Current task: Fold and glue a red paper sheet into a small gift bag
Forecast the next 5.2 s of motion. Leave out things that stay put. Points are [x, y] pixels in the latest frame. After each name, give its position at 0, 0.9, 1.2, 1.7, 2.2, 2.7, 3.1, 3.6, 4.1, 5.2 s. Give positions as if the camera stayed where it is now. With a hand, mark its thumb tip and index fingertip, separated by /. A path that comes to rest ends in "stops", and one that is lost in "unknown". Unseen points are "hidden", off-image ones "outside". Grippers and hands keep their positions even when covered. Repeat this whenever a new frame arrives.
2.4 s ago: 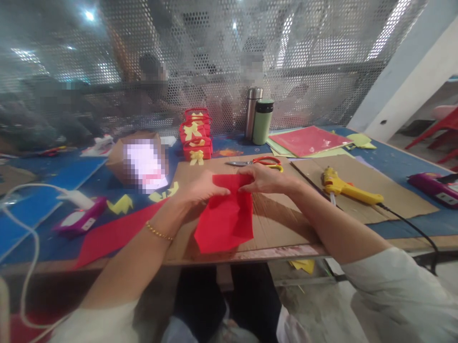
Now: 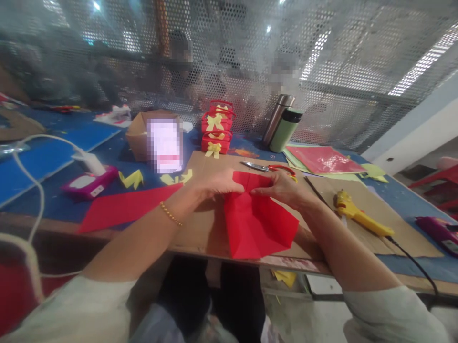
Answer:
creased red paper sheet: [256, 219] [250, 214] [253, 212] [257, 211] [255, 212] [256, 212] [253, 210] [257, 212] [258, 215] [254, 220]
left hand: [244, 194]/[250, 189] [244, 187]/[250, 185] [244, 186]/[247, 184] [241, 186]/[240, 180] [243, 184]/[241, 180] [240, 184]/[242, 182] [240, 184]/[245, 185] [239, 185]/[245, 189] [253, 190]/[243, 192] [240, 194]/[246, 190]
right hand: [249, 195]/[243, 188] [252, 188]/[245, 185] [253, 188]/[244, 184] [252, 186]/[243, 180] [252, 186]/[246, 181] [260, 190]/[243, 179] [259, 193]/[264, 194] [262, 194]/[256, 194] [256, 194]/[256, 197] [265, 201]/[254, 201]

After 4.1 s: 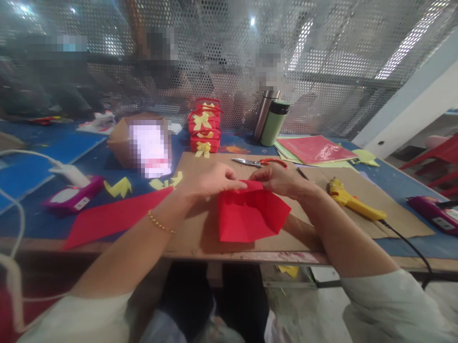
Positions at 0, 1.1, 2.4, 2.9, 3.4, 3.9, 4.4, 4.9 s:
creased red paper sheet: [251, 212] [248, 218] [253, 225] [246, 224] [248, 223] [248, 222] [250, 224] [249, 225]
left hand: [244, 187]/[234, 190] [232, 192]/[237, 188] [241, 189]/[229, 197] [240, 192]/[231, 199] [236, 196]/[222, 198] [234, 197]/[222, 196] [234, 201]/[220, 197] [235, 203]/[224, 204]
right hand: [248, 191]/[249, 194] [258, 197]/[247, 198] [249, 194]/[257, 198] [246, 193]/[245, 200] [249, 194]/[247, 201] stops

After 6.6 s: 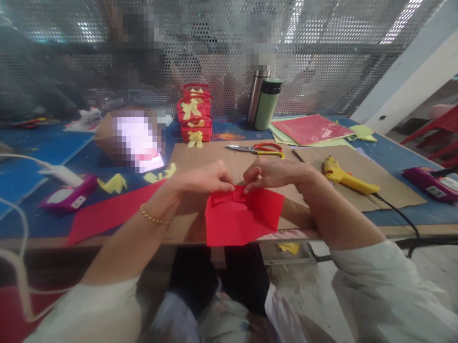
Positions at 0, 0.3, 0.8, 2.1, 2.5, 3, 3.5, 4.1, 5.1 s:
creased red paper sheet: [243, 216] [253, 225] [248, 219] [247, 215] [236, 214] [239, 217] [239, 222] [238, 223] [253, 217]
left hand: [229, 190]/[224, 199] [234, 193]/[228, 201] [227, 198]/[218, 199] [228, 195]/[218, 197] [232, 196]/[222, 200] [232, 198]/[222, 202] [234, 202]/[221, 205] [241, 198]/[225, 204] [224, 203]/[217, 204]
right hand: [243, 194]/[259, 190] [239, 198]/[248, 201] [242, 197]/[251, 199] [241, 195]/[247, 198] [242, 198]/[249, 198] [241, 198]/[248, 200] [241, 201]/[246, 203] [243, 200]/[244, 204] [244, 205]/[253, 207]

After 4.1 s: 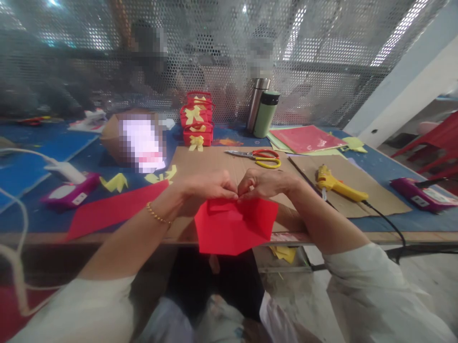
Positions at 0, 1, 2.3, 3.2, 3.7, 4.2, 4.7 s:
creased red paper sheet: [235, 225] [250, 219] [226, 177] [224, 165] [223, 180] [222, 180] [219, 178]
left hand: [239, 200]/[224, 206] [223, 205]/[216, 206] [223, 149]/[227, 149] [218, 143]/[224, 140] [217, 147]/[224, 144] [215, 149]/[224, 145] [214, 148]/[223, 144]
right hand: [241, 202]/[242, 206] [242, 207]/[250, 210] [248, 142]/[237, 161] [229, 170]/[225, 132] [237, 161]/[225, 150] [229, 165]/[221, 153] [230, 170]/[216, 156]

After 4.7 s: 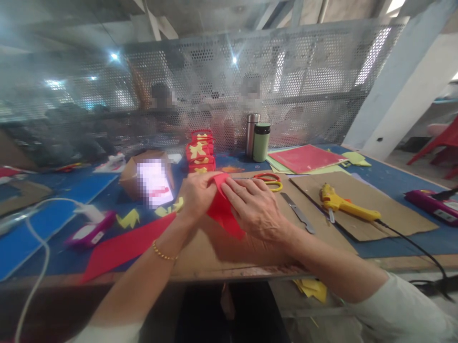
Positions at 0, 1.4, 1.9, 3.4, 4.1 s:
creased red paper sheet: [223, 208] [231, 216] [236, 230] [230, 229] [228, 244]
left hand: [217, 179]/[225, 175] [226, 184]/[232, 185] [231, 188]/[229, 194] [233, 189]/[232, 194] [240, 204]/[247, 184]
right hand: [232, 200]/[218, 188] [235, 184]/[230, 183] [233, 187]/[231, 189] [238, 187]/[242, 198] [237, 202]/[243, 210]

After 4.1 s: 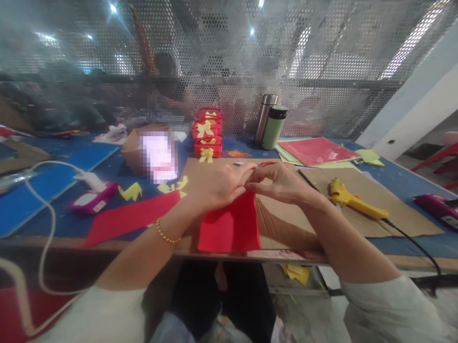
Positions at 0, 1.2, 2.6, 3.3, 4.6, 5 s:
creased red paper sheet: [231, 225] [257, 229] [262, 203] [262, 210] [278, 207] [277, 208]
left hand: [247, 188]/[256, 168] [230, 200]/[221, 204] [246, 180]/[243, 184] [244, 176]/[240, 183] [245, 179]/[238, 184] [244, 179]/[234, 186]
right hand: [245, 185]/[249, 194] [255, 198]/[261, 207] [252, 172]/[249, 182] [242, 180]/[257, 194] [254, 176]/[252, 180] [253, 176]/[250, 180]

